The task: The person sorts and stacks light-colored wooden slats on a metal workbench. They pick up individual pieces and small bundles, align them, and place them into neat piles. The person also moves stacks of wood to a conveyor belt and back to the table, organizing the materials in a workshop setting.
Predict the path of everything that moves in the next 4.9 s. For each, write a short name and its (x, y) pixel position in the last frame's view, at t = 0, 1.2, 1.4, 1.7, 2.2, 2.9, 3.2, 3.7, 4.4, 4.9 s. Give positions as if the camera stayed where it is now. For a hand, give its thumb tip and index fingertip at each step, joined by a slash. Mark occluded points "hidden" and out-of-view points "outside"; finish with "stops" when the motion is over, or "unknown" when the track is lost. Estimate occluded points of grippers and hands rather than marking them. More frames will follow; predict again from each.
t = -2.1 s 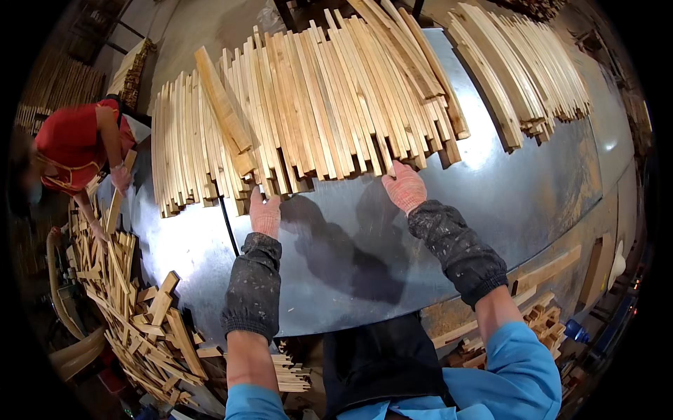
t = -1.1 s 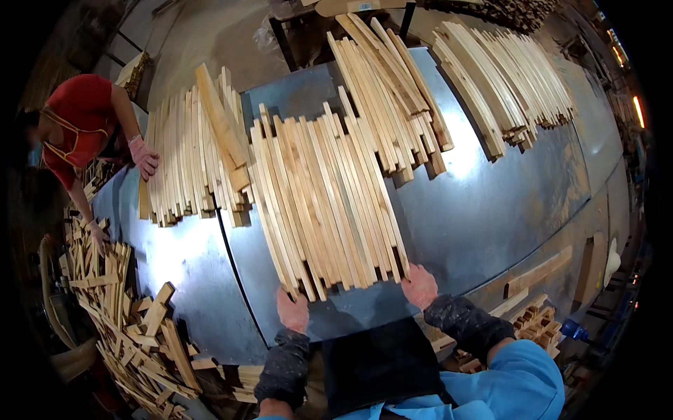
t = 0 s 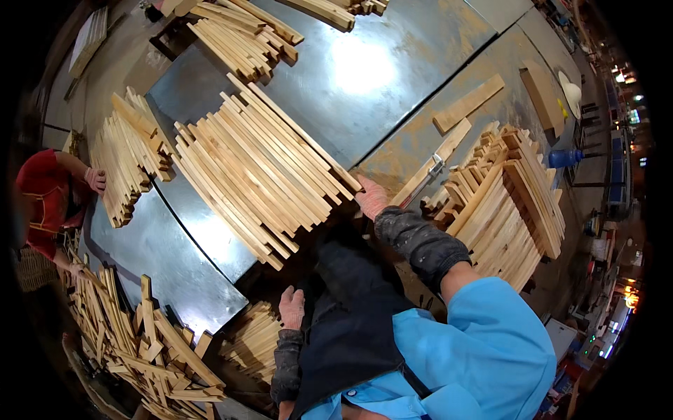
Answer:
single wooden slat: hidden (263, 173) (248, 207) (250, 228) (240, 269) (237, 269) (239, 272) (241, 277) (232, 314) (236, 369)
left hand: (298, 289)/(291, 284) (313, 193)/(306, 190) (290, 214)/(287, 214) (284, 233)/(284, 235) (266, 271)/(269, 273) (264, 271)/(268, 272) (265, 273)/(270, 273) (281, 278)/(273, 275) (259, 314)/(259, 304) (252, 357)/(255, 349)
right hand: (356, 193)/(357, 179) (346, 233)/(347, 212) (344, 211)/(353, 195) (345, 202)/(353, 187) (336, 215)/(340, 205) (324, 204)/(328, 197) (327, 201)/(330, 196) (327, 206)/(336, 198) (313, 238)/(315, 232) (317, 249)/(321, 250)

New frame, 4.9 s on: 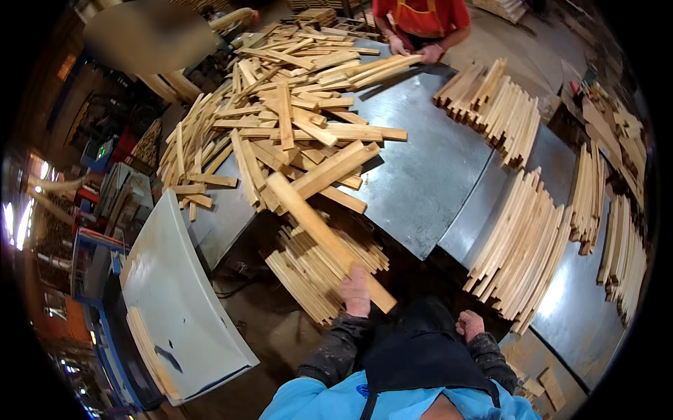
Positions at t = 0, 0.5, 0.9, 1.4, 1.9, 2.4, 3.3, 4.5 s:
large bundle of wooden slats: (520, 250) (520, 250) (520, 250) (519, 245) (526, 245) (523, 247) (224, 368) (162, 345)
left hand: (358, 267)/(361, 267) (289, 180)/(304, 173) (444, 243)/(441, 239) (482, 233)/(473, 215) (501, 239)/(494, 228) (488, 257)/(479, 236) (214, 390)/(208, 376) (150, 360)/(147, 356)
right hand: (462, 314)/(463, 318) (454, 312)/(455, 311) (511, 299)/(514, 294) (540, 275)/(549, 272) (539, 269)/(543, 267) (540, 276)/(544, 265) (247, 343)/(243, 322) (166, 332)/(169, 318)

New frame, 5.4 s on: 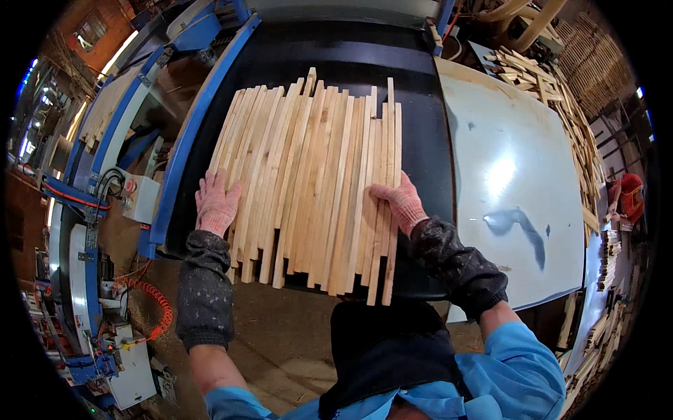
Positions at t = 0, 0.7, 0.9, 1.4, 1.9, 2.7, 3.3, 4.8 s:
large bundle of wooden slats: (321, 187) (275, 177) (275, 179) (275, 178) (261, 170) (269, 174) (269, 175) (263, 186)
small bundle of wooden slats: (231, 168) (193, 160) (197, 164) stops
long knotted wooden slat: (294, 173) (248, 154) (251, 159) (255, 155) (265, 155) (239, 109) (194, 167) (214, 199)
left hand: (239, 187)/(219, 170) (234, 199)/(215, 179) (233, 199)/(219, 179) (244, 211)/(237, 181) (237, 225)/(240, 194) (243, 183)/(234, 156) (200, 213)/(202, 201) (206, 255)/(212, 238)
right hand: (371, 187)/(382, 173) (325, 184)/(344, 175) (332, 184)/(345, 179) (348, 163)/(368, 145) (274, 83)/(281, 71) (233, 36)/(249, 8) (335, 179)/(351, 182) (260, 258)/(272, 228)

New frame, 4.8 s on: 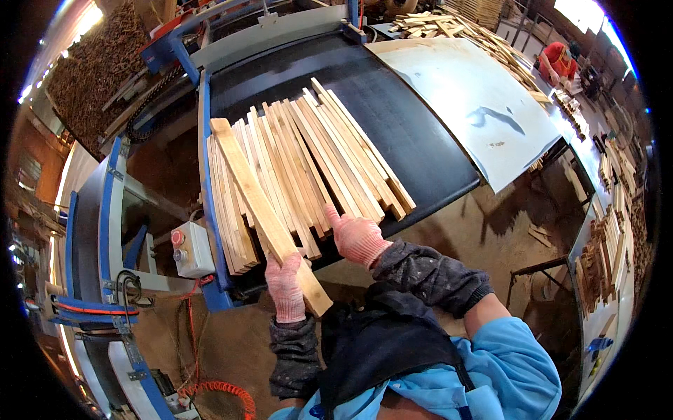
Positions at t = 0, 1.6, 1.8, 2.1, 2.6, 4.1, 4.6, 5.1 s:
large bundle of wooden slats: (310, 173) (316, 161) (305, 166) (311, 168) (311, 168) hidden hidden hidden
long knotted wooden slat: (265, 215) (258, 207) (249, 225) (265, 224) (398, 190) (558, 202) (571, 193) (550, 182)
left hand: (293, 257)/(287, 243) (287, 223)/(288, 221) (283, 241)/(279, 236) (298, 253)/(291, 244) (405, 242)/(399, 225) (569, 209)/(566, 211) (580, 204)/(576, 203) (562, 188)/(555, 181)
right hand: (338, 235)/(333, 205) (380, 143)/(383, 141) (347, 152)/(350, 150) (379, 155)/(377, 153) (416, 274)/(419, 244) (575, 227)/(564, 222) (575, 215)/(574, 216) (569, 204)/(568, 204)

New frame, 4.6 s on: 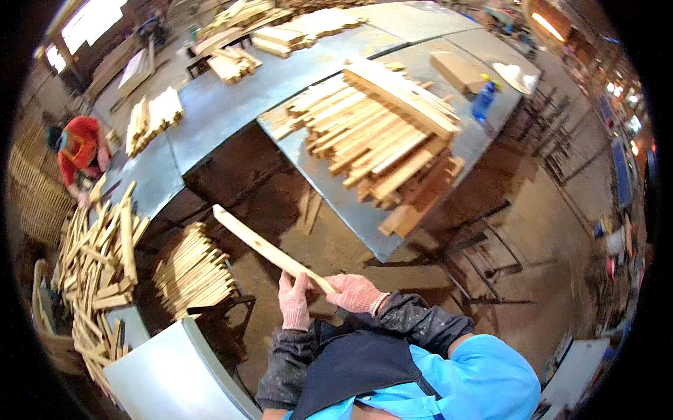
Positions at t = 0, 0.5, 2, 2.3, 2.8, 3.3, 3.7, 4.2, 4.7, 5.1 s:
long knotted wooden slat: (277, 255) (245, 252) hidden hidden hidden hidden hidden hidden hidden hidden
pair of wooden slats: hidden hidden (237, 55) (237, 55) (237, 55) (236, 53) (236, 55) (234, 66) (219, 79) (222, 77)
left hand: (307, 270)/(301, 265) (262, 246)/(251, 250) (200, 227)/(204, 231) (212, 168)/(216, 174) (225, 134)/(227, 138) (229, 113)/(230, 119) (233, 70)/(239, 74) (240, 69)/(236, 73) (226, 79)/(221, 83) (230, 78)/(224, 81)
right hand: (332, 295)/(329, 283) (296, 260)/(292, 242) (231, 164)/(239, 161) (242, 97)/(248, 91) (242, 65)/(249, 54) (247, 64)/(251, 58) (244, 61)/(247, 64) (259, 66)/(262, 67) (257, 61)/(267, 63) (252, 65)/(259, 68)

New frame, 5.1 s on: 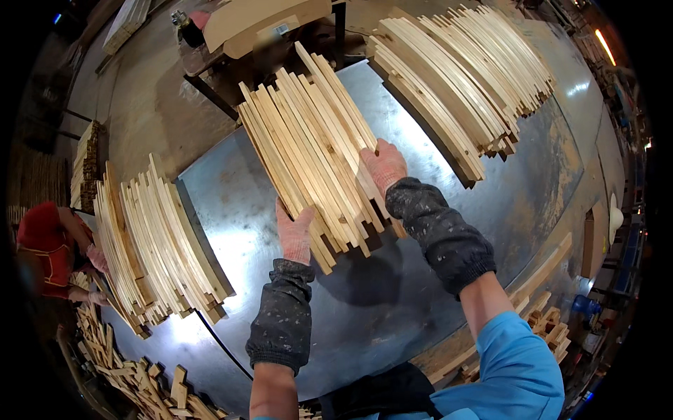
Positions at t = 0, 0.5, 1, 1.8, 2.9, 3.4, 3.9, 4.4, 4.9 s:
medium bundle of wooden slats: (321, 157) (325, 265) (327, 288) stops
pair of wooden slats: (282, 189) (287, 299) (298, 341) (517, 399) (541, 376) (541, 376) hidden hidden hidden
long thin wooden slat: (342, 121) (349, 221) (354, 258) (354, 258) (354, 258) (354, 258) (347, 254) (348, 279) (269, 332)
tan wooden slat: (354, 113) (363, 232) (377, 287) (377, 287) (377, 287) (367, 281) (380, 309) (378, 295) (367, 290)
left hand: (310, 207)/(286, 192) (317, 328)/(292, 308) (332, 374)/(305, 350) (299, 335)/(284, 312) (323, 354)/(315, 337) (310, 371)/(294, 355) (399, 347)/(392, 338) (379, 375)/(370, 353) (315, 387)/(307, 373)
right hand: (363, 150)/(376, 150) (372, 289)/(389, 267) (322, 379)/(333, 352) (517, 406)/(527, 395) (520, 385)/(534, 379) (379, 336)/(392, 315) (401, 357)/(401, 345) (393, 344)/(396, 323) (369, 362)/(372, 349)

